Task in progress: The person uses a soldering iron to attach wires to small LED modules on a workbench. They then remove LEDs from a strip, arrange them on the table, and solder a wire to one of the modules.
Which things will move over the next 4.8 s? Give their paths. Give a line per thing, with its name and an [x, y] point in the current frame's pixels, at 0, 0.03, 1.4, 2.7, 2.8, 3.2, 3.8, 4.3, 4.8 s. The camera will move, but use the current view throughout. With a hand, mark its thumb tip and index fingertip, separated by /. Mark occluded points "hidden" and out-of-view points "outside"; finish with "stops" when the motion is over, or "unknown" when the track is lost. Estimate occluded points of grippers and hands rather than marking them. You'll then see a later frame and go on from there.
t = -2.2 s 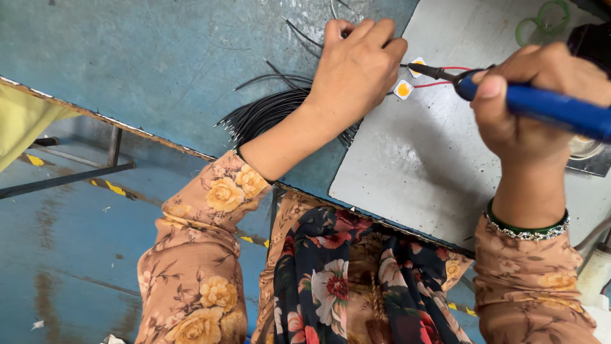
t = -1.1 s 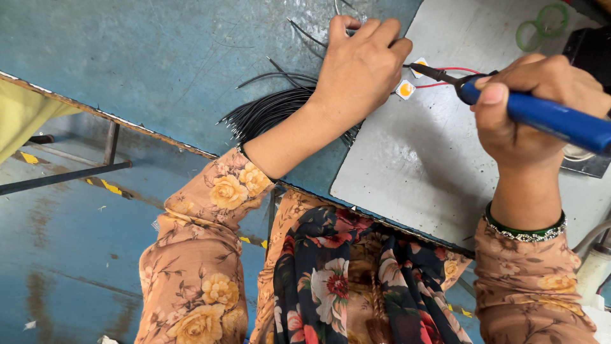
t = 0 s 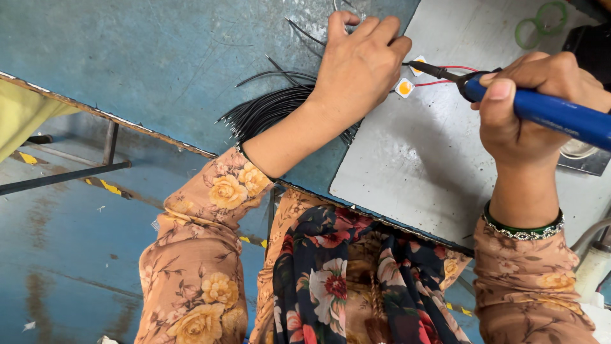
blue soldering iron: [517, 101] [518, 102] outside outside outside outside outside [571, 99] [548, 91]
short black wire: [403, 64] [403, 64] hidden hidden hidden [532, 100] [407, 77] [408, 66] [408, 63]
left hand: [394, 56]/[397, 52] [394, 56]/[396, 52] [544, 136]/[555, 134] [591, 113]/[593, 111] [604, 115]/outside [522, 102]/[531, 96] [402, 78]/[398, 73] [402, 65]/[397, 60] [402, 63]/[399, 56]
right hand: [493, 81]/[507, 91] [491, 83]/[505, 91] outside outside outside outside outside [548, 87]/[558, 87] [510, 79]/[526, 80]

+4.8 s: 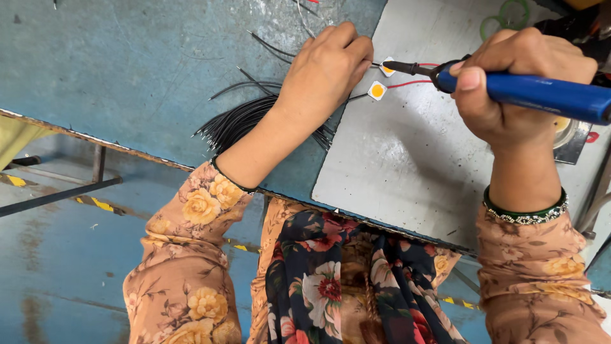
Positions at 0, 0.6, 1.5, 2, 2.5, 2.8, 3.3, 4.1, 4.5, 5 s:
blue soldering iron: [498, 86] [483, 83] [475, 84] [474, 96] [456, 99] [455, 98] [481, 100] [477, 102] [609, 112] outside
right hand: [461, 76]/[480, 76] [453, 75]/[472, 77] [452, 74]/[470, 77] [454, 83]/[470, 78] [442, 82]/[464, 89] [439, 82]/[459, 86] [472, 77]/[487, 79] [466, 78]/[486, 75] outside/[610, 151] outside

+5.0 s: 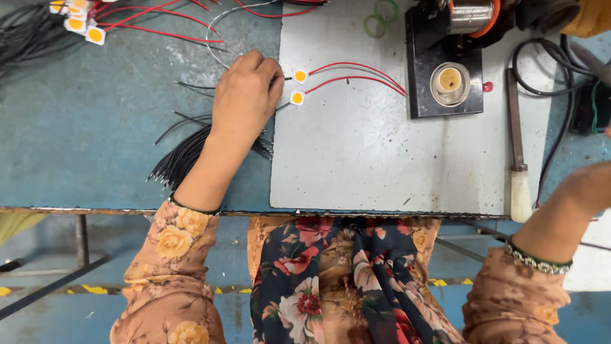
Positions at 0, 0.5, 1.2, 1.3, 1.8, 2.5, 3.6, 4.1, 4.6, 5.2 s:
blue soldering iron: [600, 67] hidden hidden hidden hidden [525, 84] stops
LED module with red wire: [300, 76] [308, 74] [305, 48] outside outside outside stops
LED module with red and black wires: [297, 97] [302, 94] [304, 52] outside outside outside stops
long LED strip tube: hidden hidden hidden hidden outside outside outside outside [472, 260] [422, 223]
left hand: [279, 81]/[273, 78] [287, 98]/[279, 71] [271, 61]/[269, 59] [265, 1]/[272, 5] outside outside outside outside [271, 264]/[260, 244] [363, 1]/outside
right hand: [606, 141]/[587, 143] [533, 69]/[518, 79] [397, 187]/[404, 168] [396, 183]/[403, 166] [393, 186]/[398, 170] [387, 182]/[393, 169] [380, 184]/[388, 170] [385, 193]/[389, 181] [404, 243]/[392, 194] [413, 215]/[400, 204]

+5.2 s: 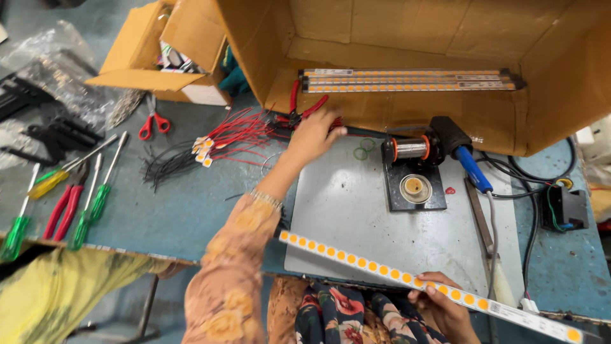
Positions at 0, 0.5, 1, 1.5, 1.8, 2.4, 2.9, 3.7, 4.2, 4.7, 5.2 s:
long LED strip tube: [430, 288] [423, 282] [426, 281] [428, 282] [428, 280] [420, 281] [448, 317] [388, 286] [376, 278] [384, 273] [428, 275]
long LED strip tube: [412, 87] [414, 91] [412, 87] [417, 91] [409, 84] [400, 81] stops
left hand: [344, 133]/[339, 114] [350, 105]/[347, 84] [337, 88]/[349, 77] [345, 95]/[354, 86] [352, 93]/[349, 73] [242, 211]/[243, 197] [294, 248]/[300, 229] [258, 224]/[277, 214] [269, 211]/[290, 208] [305, 244]/[309, 232] [300, 202]/[320, 189]
right hand: [433, 289]/[420, 279] [426, 291]/[415, 283] [422, 288]/[412, 281] [424, 288]/[413, 280] [421, 284]/[411, 276] [431, 286]/[420, 275] [474, 309]/[461, 293] [478, 296]/[462, 295] [465, 300]/[454, 295] [435, 263]/[424, 262] [498, 291]/[485, 288]

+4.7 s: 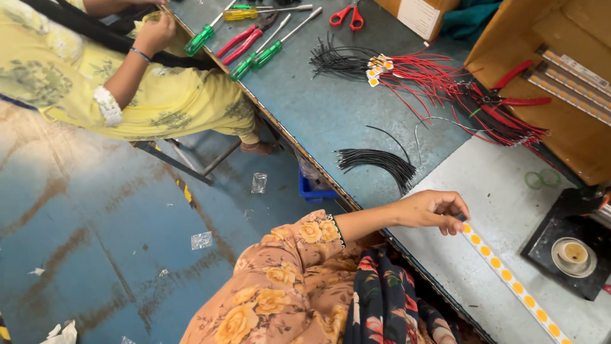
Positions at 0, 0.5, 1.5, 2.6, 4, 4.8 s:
long LED strip tube: [544, 318] outside outside outside outside outside
left hand: [460, 226]/[467, 219] [497, 190]/[524, 193] [507, 204]/[514, 212] [467, 284]/[474, 262] [487, 297]/[496, 279] [488, 255]/[512, 257]
right hand: outside/[558, 338] outside outside outside outside [501, 326]/[517, 309]

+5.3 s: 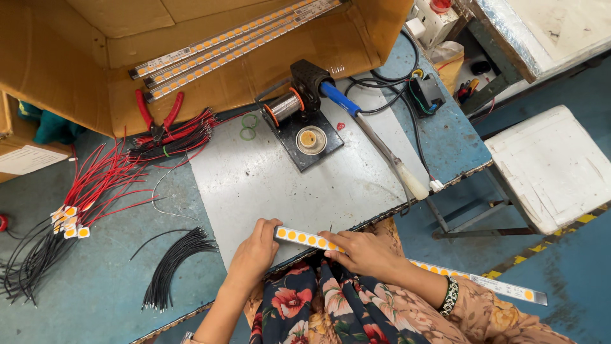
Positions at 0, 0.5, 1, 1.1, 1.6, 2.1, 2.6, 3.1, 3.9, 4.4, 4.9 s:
long LED strip tube: [409, 264] [410, 264] [405, 259] [396, 256] [396, 255] [396, 251] [398, 256] [406, 258] [398, 264] [401, 268] [379, 265]
left hand: [273, 243]/[277, 224] [273, 243]/[277, 225] [277, 246]/[279, 223] [281, 248]/[277, 223] [289, 276]/[274, 258] [289, 275]/[269, 260] [281, 254]/[278, 234] [269, 253]/[271, 237] [264, 257]/[269, 235] [266, 254]/[267, 240] [262, 253]/[263, 238]
right hand: [327, 256]/[320, 233] [327, 256]/[322, 234] [330, 254]/[322, 233] [330, 256]/[321, 235] [335, 270]/[324, 252] [335, 268]/[323, 250] [332, 258]/[321, 240] [328, 261]/[319, 240] [323, 264]/[315, 243] [323, 266]/[315, 244] [318, 266]/[310, 246]

